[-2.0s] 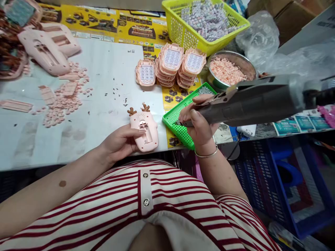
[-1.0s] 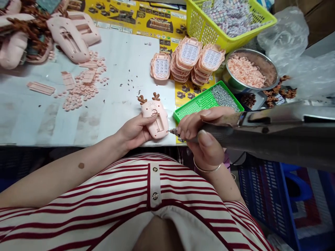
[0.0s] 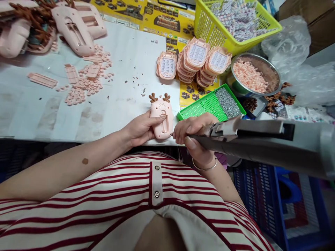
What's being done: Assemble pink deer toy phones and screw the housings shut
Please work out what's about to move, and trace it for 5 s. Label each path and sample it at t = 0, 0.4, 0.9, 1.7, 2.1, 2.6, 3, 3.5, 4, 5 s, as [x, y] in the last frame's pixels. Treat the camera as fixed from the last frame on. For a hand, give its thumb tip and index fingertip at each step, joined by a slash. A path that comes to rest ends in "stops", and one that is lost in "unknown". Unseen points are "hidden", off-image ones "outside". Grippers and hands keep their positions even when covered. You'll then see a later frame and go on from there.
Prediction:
grey electric screwdriver: [273, 125] [278, 119] [264, 100] hidden hidden [287, 151] [298, 132] stops
assembled pink deer phone: [162, 119] [161, 120] [161, 120] [160, 117] [161, 116] [159, 118] [145, 135] [117, 134] outside hidden
antlered back shell with circuit board: [73, 30] [73, 30] [73, 30] [73, 30] [73, 30] [73, 30] [73, 30] [73, 30] [73, 30] [72, 14]
left hand: [168, 118]/[168, 111] [167, 118]/[166, 109] [165, 117]/[166, 109] [165, 113]/[165, 106] [167, 113]/[165, 107] [160, 111]/[162, 107] [130, 144]/[149, 123] [108, 141]/[128, 120] outside [100, 43]/[74, 0]

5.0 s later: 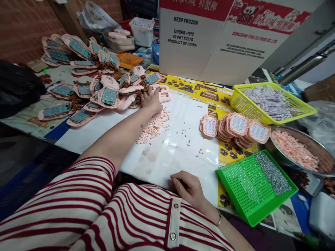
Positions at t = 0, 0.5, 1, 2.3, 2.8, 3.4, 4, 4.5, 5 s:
antlered back shell with circuit board: [154, 93] [153, 116] [152, 152] [155, 158] [154, 171] [154, 163] [171, 166] [172, 166] [165, 187]
pink front shell with keypad: [209, 125] [209, 125] [209, 125] [174, 153] [177, 172] [188, 170] [179, 171] [180, 171] [176, 191]
right hand: [176, 179]/[171, 181] [158, 189]/[157, 183] [175, 168]/[173, 168] [175, 172]/[172, 167] [187, 169]/[166, 168] [186, 183]/[183, 157] [169, 190]/[178, 151] [168, 188]/[177, 150] [174, 212]/[161, 179]

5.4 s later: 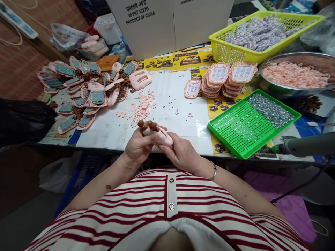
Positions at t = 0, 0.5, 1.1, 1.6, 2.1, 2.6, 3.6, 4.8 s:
antlered back shell with circuit board: [160, 137] [163, 137] [168, 137] [170, 135] [171, 135] [172, 129] [173, 135] [170, 132]
pink front shell with keypad: [163, 135] [165, 134] [169, 134] [170, 131] [170, 131] [171, 126] [172, 132] [169, 128]
left hand: [159, 135]/[157, 127] [164, 137]/[162, 126] [168, 138]/[168, 132] [170, 138]/[169, 126] [172, 134]/[173, 129] [173, 132]/[175, 123] [170, 138]/[171, 129] [159, 128]/[162, 127]
right hand: [160, 147]/[158, 134] [168, 143]/[164, 130] [170, 143]/[169, 125] [174, 138]/[172, 126] [173, 140]/[173, 129] [175, 132]/[177, 123] [186, 133]/[186, 132] [180, 131]/[178, 125]

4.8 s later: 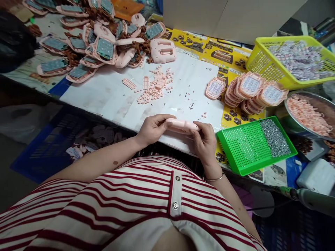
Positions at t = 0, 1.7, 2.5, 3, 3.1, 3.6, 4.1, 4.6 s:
grey electric screwdriver: [319, 204] hidden [334, 159] outside outside [331, 161] outside outside
antlered back shell with circuit board: [182, 127] [199, 148] [202, 147] [203, 148] [203, 148] [202, 149] [201, 150] [202, 146]
pink front shell with keypad: [182, 123] [200, 150] [203, 149] [203, 149] [204, 149] [203, 150] [201, 151] [203, 148]
left hand: [174, 120]/[174, 118] [207, 142]/[209, 138] [212, 138]/[208, 140] [212, 147]/[211, 142] [213, 148]/[213, 141] [213, 149]/[213, 141] [211, 150]/[212, 143] [213, 141]/[213, 137]

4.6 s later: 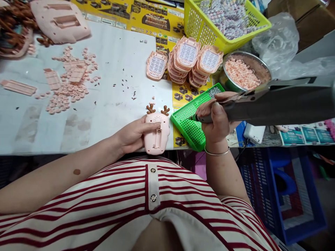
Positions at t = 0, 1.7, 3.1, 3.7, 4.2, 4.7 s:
grey electric screwdriver: [272, 103] [260, 130] [269, 142] [277, 154] [279, 99] [279, 104]
antlered back shell with circuit board: [157, 132] [156, 140] [151, 120] stops
pink front shell with keypad: [158, 134] [158, 141] [153, 121] stops
left hand: [164, 123]/[166, 119] [166, 136]/[164, 133] [153, 112]/[155, 107] stops
right hand: [214, 105]/[215, 100] [184, 130]/[179, 112] [194, 141]/[197, 124] [207, 149]/[206, 132] [220, 101]/[217, 95] [220, 103]/[218, 97]

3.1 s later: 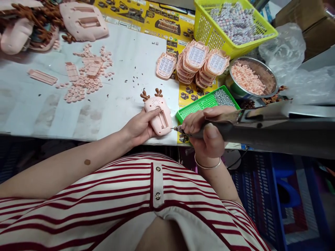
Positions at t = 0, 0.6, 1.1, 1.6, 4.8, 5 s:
grey electric screwdriver: [272, 130] [279, 137] [283, 99] [282, 102] hidden hidden
left hand: [161, 108]/[163, 104] [164, 110]/[162, 104] [164, 110]/[163, 104] [163, 109]/[161, 103] outside outside
right hand: [202, 130]/[205, 116] [214, 137]/[214, 120] [227, 99]/[224, 95] [227, 100]/[225, 96] [122, 119]/[126, 119] [121, 120]/[126, 120]

